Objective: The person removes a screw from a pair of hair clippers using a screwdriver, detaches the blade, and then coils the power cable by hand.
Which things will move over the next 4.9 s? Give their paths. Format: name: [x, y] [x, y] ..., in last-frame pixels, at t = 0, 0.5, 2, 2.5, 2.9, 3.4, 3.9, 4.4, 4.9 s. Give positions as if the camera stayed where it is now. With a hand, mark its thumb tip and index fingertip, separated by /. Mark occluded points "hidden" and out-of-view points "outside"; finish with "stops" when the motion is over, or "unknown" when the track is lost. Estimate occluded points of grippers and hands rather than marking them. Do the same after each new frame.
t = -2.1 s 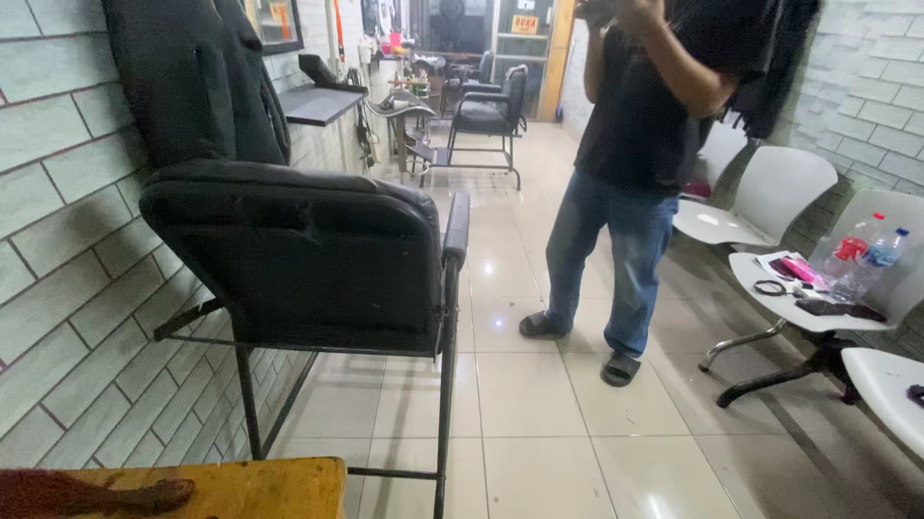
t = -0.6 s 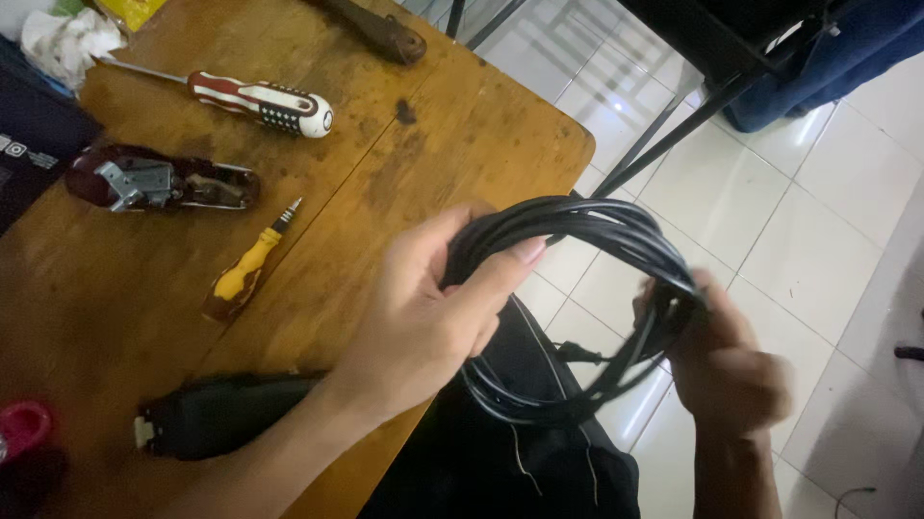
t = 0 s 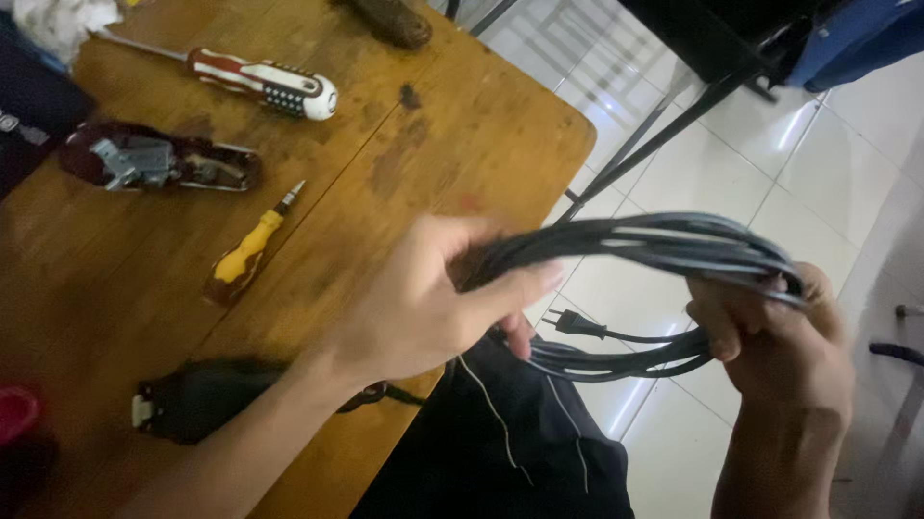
black power cable: [635, 296] [701, 311] [662, 307] [598, 214] [600, 249] [616, 303] [610, 290] [658, 313] [604, 320]
left hand: [554, 281]/[542, 298] [736, 349]/[691, 254] [709, 140]/[641, 186] [672, 129]/[584, 182] [700, 254]/[574, 271] [614, 138]/[518, 254] [631, 189]/[578, 268] [794, 326]/[649, 240] [734, 374]/[571, 311]
right hand: [774, 301]/[760, 339] [755, 321]/[718, 351] [717, 378]/[682, 407] [675, 339]/[644, 312] [884, 255]/[806, 276] [712, 231]/[651, 255] [715, 363]/[694, 284] [744, 273]/[750, 308] [801, 221]/[789, 230]

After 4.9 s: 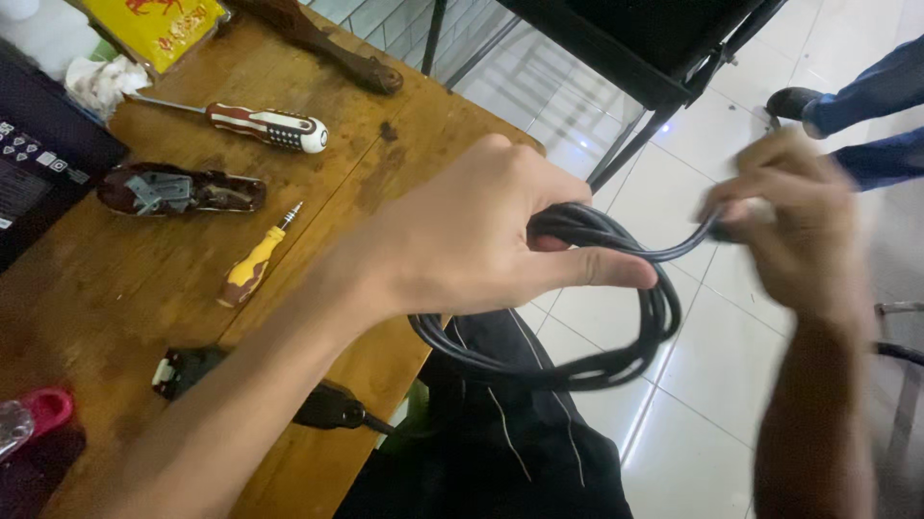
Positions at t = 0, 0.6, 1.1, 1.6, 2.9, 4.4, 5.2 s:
black power cable: [563, 296] [547, 233] [531, 212] [545, 177] [497, 185] [479, 175] [458, 169]
black corded hair clipper: [257, 389] [257, 389] [257, 389] [257, 389] [257, 389] [248, 379] [226, 389]
left hand: [633, 291]/[519, 270] [598, 182]/[530, 199] [573, 153]/[520, 158] [517, 217]/[497, 161] [467, 282]/[500, 277] [337, 371]/[281, 340] [312, 325]/[232, 296]
right hand: [724, 205]/[719, 215] [585, 290]/[580, 272] [577, 309]/[562, 314] [577, 262]/[557, 286] [548, 268]/[533, 286] [550, 244]/[513, 243] [474, 255]/[453, 242]

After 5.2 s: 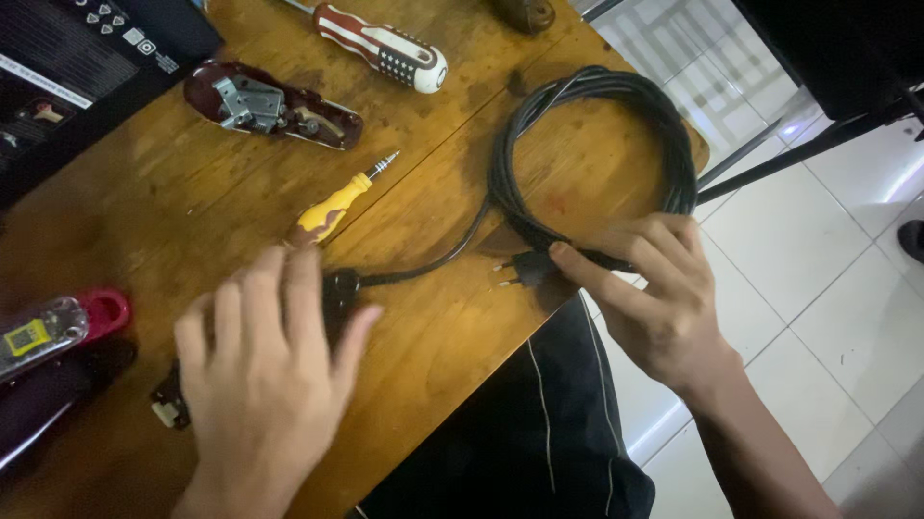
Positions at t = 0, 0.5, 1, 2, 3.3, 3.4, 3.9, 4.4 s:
black power cable: [593, 170] [575, 174] [581, 168] [583, 215] [573, 186] [562, 157] [396, 151] hidden
black corded hair clipper: [267, 346] [264, 347] [264, 347] [264, 347] [249, 350] [237, 349] [216, 352] [203, 351]
small yellow screwdriver: [338, 203] [338, 203] [338, 203] [338, 203] [338, 203] [338, 203] [338, 203] [398, 126]
left hand: [372, 299]/[297, 245] [508, 281]/[519, 249] [564, 284]/[562, 241] [510, 337]/[491, 255] [270, 380]/[214, 318] [259, 387]/[198, 326] [244, 396]/[142, 337] [222, 401]/[117, 325]
right hand: [570, 271]/[555, 253] [573, 283]/[576, 241] [608, 283]/[613, 239] [569, 319]/[587, 294] [592, 280]/[598, 247] [599, 250]/[603, 218] [391, 228]/[346, 180] [355, 176]/[363, 160]

